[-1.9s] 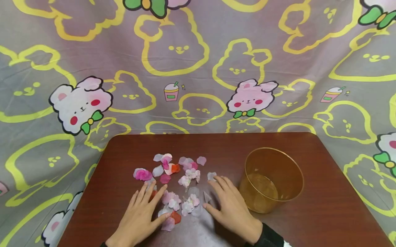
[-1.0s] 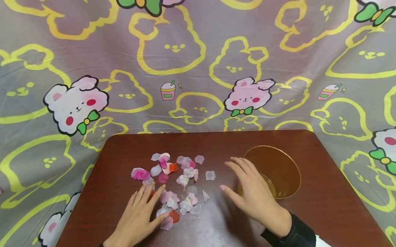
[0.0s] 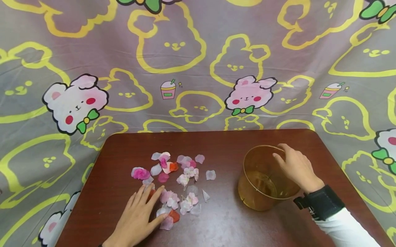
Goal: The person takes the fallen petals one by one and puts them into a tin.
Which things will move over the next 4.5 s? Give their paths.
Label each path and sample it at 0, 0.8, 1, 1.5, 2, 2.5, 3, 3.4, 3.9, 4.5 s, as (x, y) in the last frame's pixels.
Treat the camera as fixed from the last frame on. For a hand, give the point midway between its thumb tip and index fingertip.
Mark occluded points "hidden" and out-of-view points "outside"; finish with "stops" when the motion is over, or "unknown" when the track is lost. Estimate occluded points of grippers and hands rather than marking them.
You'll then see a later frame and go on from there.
pale pink petal: hidden hidden (143, 200) (140, 199) (140, 193) (172, 170) (230, 167) (258, 174) (255, 177) (251, 181)
left hand: (159, 197) (148, 195) (144, 195) (135, 199) (133, 191) (163, 171) (215, 166) (241, 169) (248, 177) (206, 158)

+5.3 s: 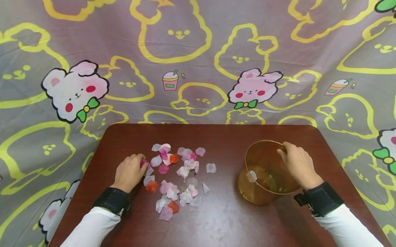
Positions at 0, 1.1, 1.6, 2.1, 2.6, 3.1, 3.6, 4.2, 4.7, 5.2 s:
magenta petal: (143, 163) (140, 157) (155, 142) (187, 132) (241, 149) (266, 175) (263, 180) (260, 185) stops
left hand: (139, 160) (134, 156) (147, 143) (178, 133) (227, 148) (250, 169) (246, 175) (220, 148) (178, 144) (148, 148)

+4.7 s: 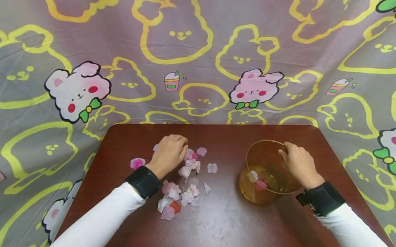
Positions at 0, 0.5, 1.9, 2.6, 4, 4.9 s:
left hand: (179, 144) (150, 148) (128, 158) (131, 157) (136, 151) (197, 143)

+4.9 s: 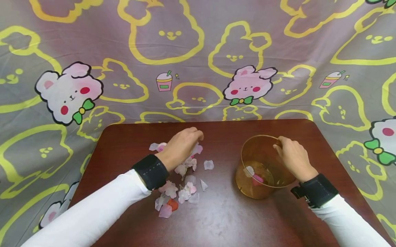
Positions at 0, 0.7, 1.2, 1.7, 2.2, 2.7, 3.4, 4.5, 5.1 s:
magenta petal: (137, 170) (137, 170) (137, 170) (137, 170) (137, 170) (137, 170) (139, 171) (139, 162) (161, 149)
left hand: (192, 141) (240, 150) (259, 159) (248, 153) (191, 141) (150, 148) (134, 167) (132, 158) (152, 145)

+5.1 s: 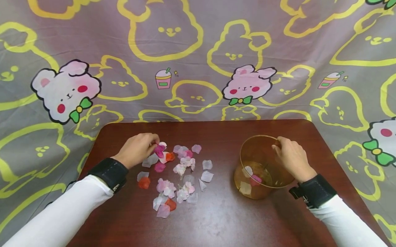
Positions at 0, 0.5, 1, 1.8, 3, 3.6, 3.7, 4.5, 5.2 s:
magenta petal: (159, 149) (193, 144) (229, 137) (248, 166) (240, 180) stops
red-orange petal: (144, 183) (144, 183) (144, 183) (144, 183) (144, 183) (144, 182) (143, 181) (146, 172) (169, 156)
left hand: (151, 145) (184, 140) (216, 134) (240, 160) (155, 158) (140, 178) (140, 179) (140, 169) (164, 153)

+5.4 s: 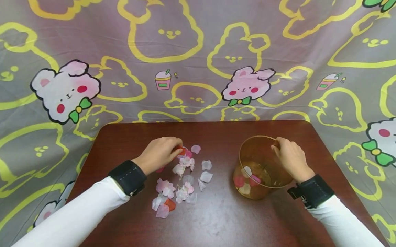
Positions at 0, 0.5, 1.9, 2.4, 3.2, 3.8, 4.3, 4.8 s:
red-orange petal: (183, 151) (221, 145) (246, 187) stops
translucent white petal: (139, 176) (139, 176) (139, 176) (139, 176) (139, 176) (136, 177) (136, 177) (146, 163)
left hand: (175, 150) (212, 145) (239, 154) (195, 137) (141, 160) (129, 175) (129, 174) (140, 160)

